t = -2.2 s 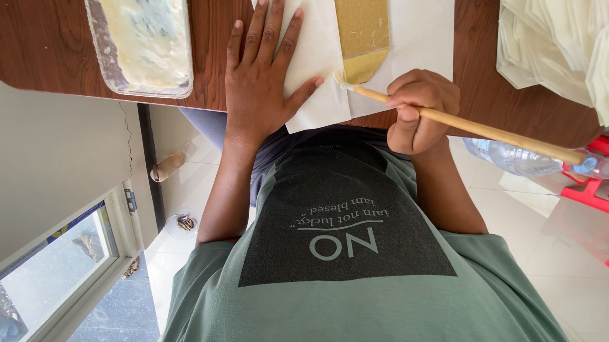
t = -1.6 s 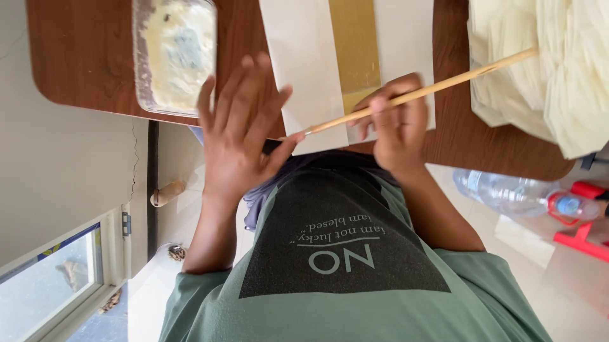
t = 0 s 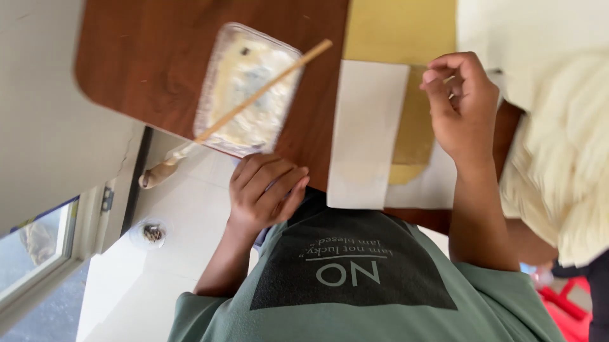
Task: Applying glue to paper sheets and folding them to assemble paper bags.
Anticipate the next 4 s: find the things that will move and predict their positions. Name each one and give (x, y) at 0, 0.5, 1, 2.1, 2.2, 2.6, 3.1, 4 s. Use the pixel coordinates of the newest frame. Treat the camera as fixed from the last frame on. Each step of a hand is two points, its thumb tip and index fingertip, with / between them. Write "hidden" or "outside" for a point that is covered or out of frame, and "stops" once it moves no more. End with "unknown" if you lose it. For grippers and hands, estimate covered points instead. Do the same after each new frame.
white paper sheet (bag blank): (404, 138) (404, 138) (403, 136) (380, 136) stops
left hand: (303, 175)/(304, 171) (377, 157)/(378, 101) (381, 157)/(383, 100) (383, 158)/(384, 91) stops
right hand: (429, 71)/(433, 70) (479, 135)/(507, 115) (469, 125)/(476, 110) (406, 107)/(419, 124) (405, 107)/(419, 123) (403, 106)/(417, 123) stops

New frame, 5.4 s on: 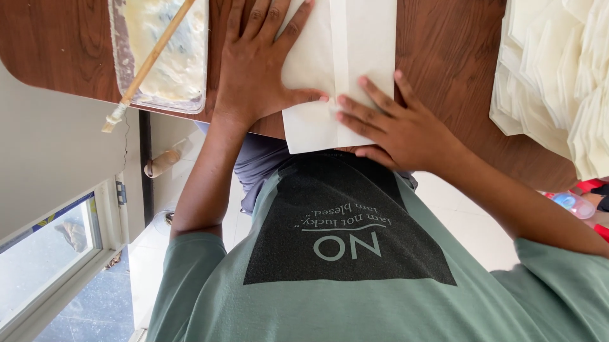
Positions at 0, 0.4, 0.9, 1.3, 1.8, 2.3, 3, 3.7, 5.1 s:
white paper sheet (bag blank): (339, 62) (341, 62) (340, 62) (340, 67) (336, 67) (340, 64) (339, 61) (339, 58) (339, 49)
left hand: (328, 99)/(312, 0) (332, 97)/(310, 5) (324, 150)/(321, 105) (320, 151)/(317, 120) (300, 145)/(317, 131) (289, 139)/(311, 109) (325, 121)/(319, 82) (329, 112)/(318, 91) (347, 67)/(345, 65)
right hand: (354, 157)/(334, 112) (362, 167)/(350, 137) (366, 154)/(360, 131) (396, 108)/(387, 93) (403, 107)/(389, 95) (394, 106)/(388, 98) (372, 109)/(370, 109) (354, 88)/(356, 91) (356, 74)/(354, 76)

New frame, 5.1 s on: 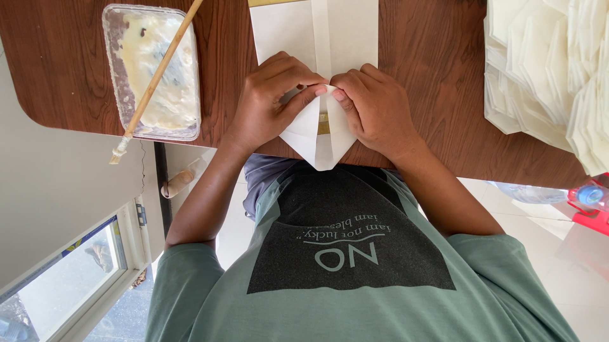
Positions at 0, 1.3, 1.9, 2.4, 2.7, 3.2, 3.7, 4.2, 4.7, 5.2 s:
white paper sheet (bag blank): (317, 68) (318, 67) (320, 73) (323, 78) (322, 81) (322, 83) (326, 82) (322, 82) stops
left hand: (325, 85)/(324, 84) (318, 89)/(326, 51) (318, 100)/(320, 58) (310, 104)/(300, 104) (309, 108)/(297, 111) (305, 115)/(293, 114) (332, 88)/(324, 91) (311, 118)/(298, 113) (307, 112)/(299, 116) (300, 114)/(307, 117)
right hand: (336, 90)/(338, 91) (326, 61)/(339, 61) (338, 106)/(343, 78) (350, 100)/(354, 99) (346, 114)/(344, 99) (340, 108)/(355, 105) (341, 110)/(348, 103) (352, 111)/(356, 103) (347, 106)/(354, 102) (337, 122)/(338, 112)

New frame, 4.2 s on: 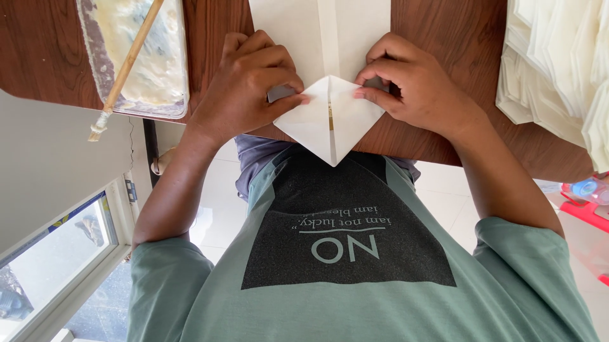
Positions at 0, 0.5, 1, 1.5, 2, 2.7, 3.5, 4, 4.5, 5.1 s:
left hand: (311, 98)/(297, 93) (306, 92)/(298, 96) (299, 94)/(306, 98) (291, 110)/(305, 108) (306, 117)/(312, 116) (318, 155)/(313, 131) (313, 145)/(318, 143) (322, 153)/(312, 141) (315, 147)/(318, 144) (318, 135)/(313, 132)
right hand: (356, 93)/(361, 84) (351, 87)/(358, 83) (339, 105)/(341, 94) (345, 107)/(343, 109) (348, 122)/(334, 120) (343, 152)/(353, 134) (347, 146)/(344, 146) (346, 144)/(346, 141) (344, 141)/(357, 144) (337, 134)/(345, 139)

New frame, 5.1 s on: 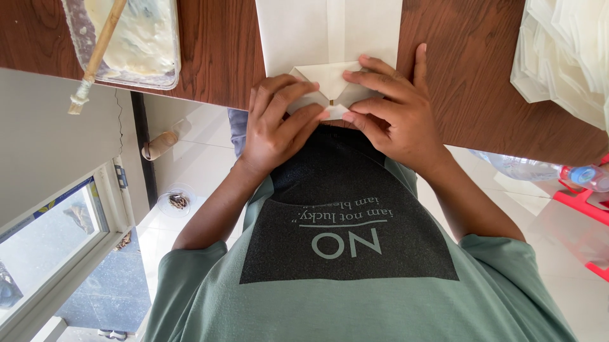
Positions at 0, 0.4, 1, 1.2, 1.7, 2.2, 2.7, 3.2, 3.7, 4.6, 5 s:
wooden glue brush: (110, 25) (110, 25) (110, 25) (110, 25) (110, 25) (110, 25) (110, 25) (110, 25) (110, 25) outside outside
white paper sheet (bag blank): (330, 38) (330, 38) (329, 39) (328, 38) (329, 36) (327, 36) (317, 33) (319, 24) (323, 13) (326, 10) (325, 20)
left hand: (323, 111)/(318, 107) (325, 118)/(312, 102) (319, 117)/(324, 97) (320, 114)/(323, 95) (319, 115)/(328, 88) (319, 115)/(326, 89) (308, 123)/(305, 98) (321, 126)/(321, 48) (319, 129)/(315, 46) outside/(90, 7) (141, 82)/(10, 45)
right hand: (342, 111)/(351, 117) (341, 100)/(352, 105) (342, 87)/(356, 95) (338, 99)/(352, 94) (328, 84)/(352, 87) (339, 91)/(355, 89) (350, 104)/(351, 103) (341, 109)/(331, 42) (320, 115)/(325, 28) (257, 54)/(247, 2) outside

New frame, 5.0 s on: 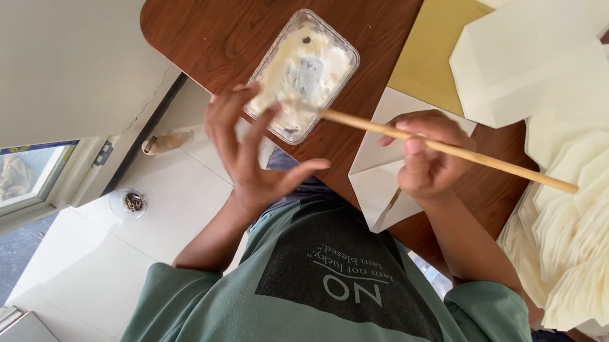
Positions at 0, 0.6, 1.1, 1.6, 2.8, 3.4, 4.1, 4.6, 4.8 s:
wooden glue brush: (430, 144) (368, 140) (408, 128) (387, 114) (574, 154) (506, 257) (518, 230) (522, 228) (515, 238)
left hand: (332, 156)/(279, 99) (318, 142)/(244, 80) (316, 141)/(250, 87) (316, 139)/(251, 87) (389, 182)/(414, 170) (397, 193)/(432, 155) (394, 193)/(428, 154) (390, 193)/(425, 153) (389, 192)/(426, 153)
right hand: (408, 138)/(399, 125) (349, 137)/(338, 125) (378, 125)/(363, 118) (364, 107)/(351, 103) outside/(599, 157) (464, 222)/(462, 213) (471, 195)/(466, 194) (469, 199)/(453, 204) (474, 201)/(471, 200)

